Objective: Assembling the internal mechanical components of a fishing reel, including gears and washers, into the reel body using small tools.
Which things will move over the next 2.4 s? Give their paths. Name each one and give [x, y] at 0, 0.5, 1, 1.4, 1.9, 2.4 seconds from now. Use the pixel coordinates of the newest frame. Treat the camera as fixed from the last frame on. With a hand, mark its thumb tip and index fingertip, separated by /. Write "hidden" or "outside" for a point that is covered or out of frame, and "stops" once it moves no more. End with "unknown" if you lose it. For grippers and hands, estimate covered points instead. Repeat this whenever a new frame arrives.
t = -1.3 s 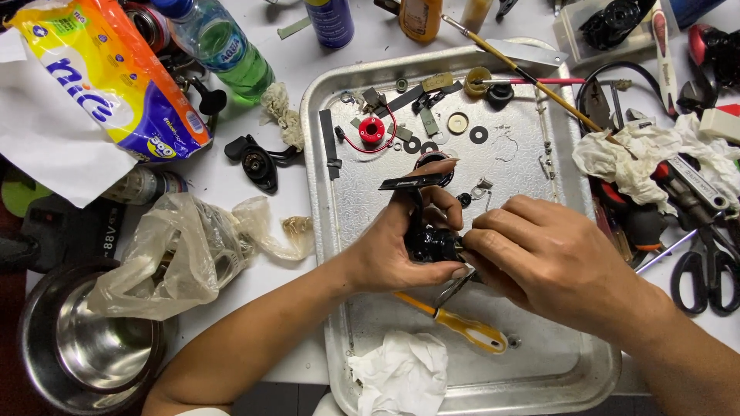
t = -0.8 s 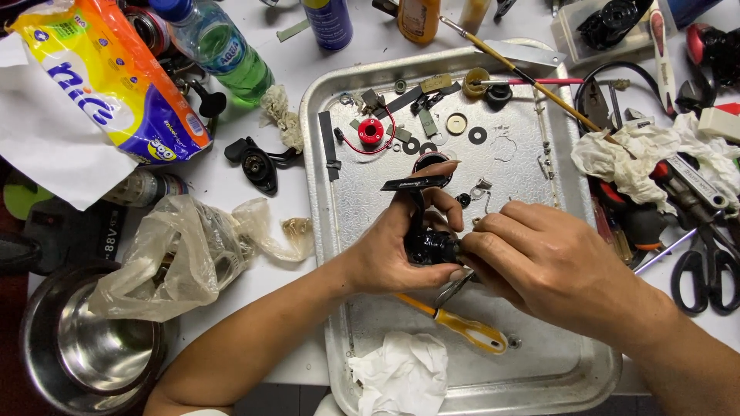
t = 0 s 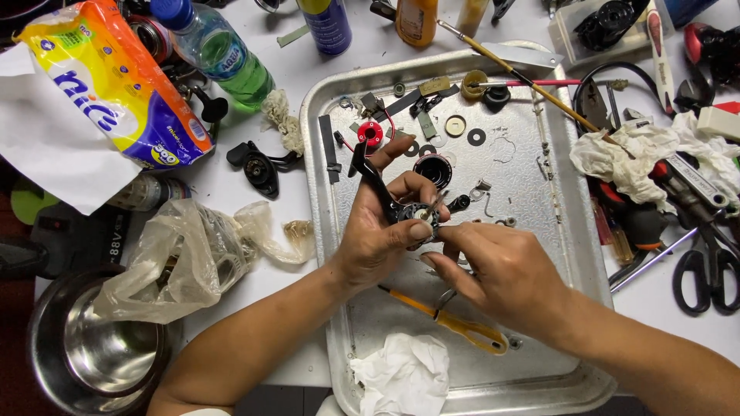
black fishing reel body: [407, 215] [410, 228] [415, 229] [428, 234] [428, 237] [431, 239]
left hand: [426, 229]/[410, 143] [442, 248]/[419, 174] [435, 233]/[425, 176] [445, 225]/[449, 193] [444, 220]/[453, 195] [444, 220]/[454, 196]
right hand: [431, 260]/[436, 239] [434, 255]/[454, 264] [456, 273]/[477, 277] [462, 262]/[456, 242] [454, 252]/[469, 250] [460, 256]/[470, 252]

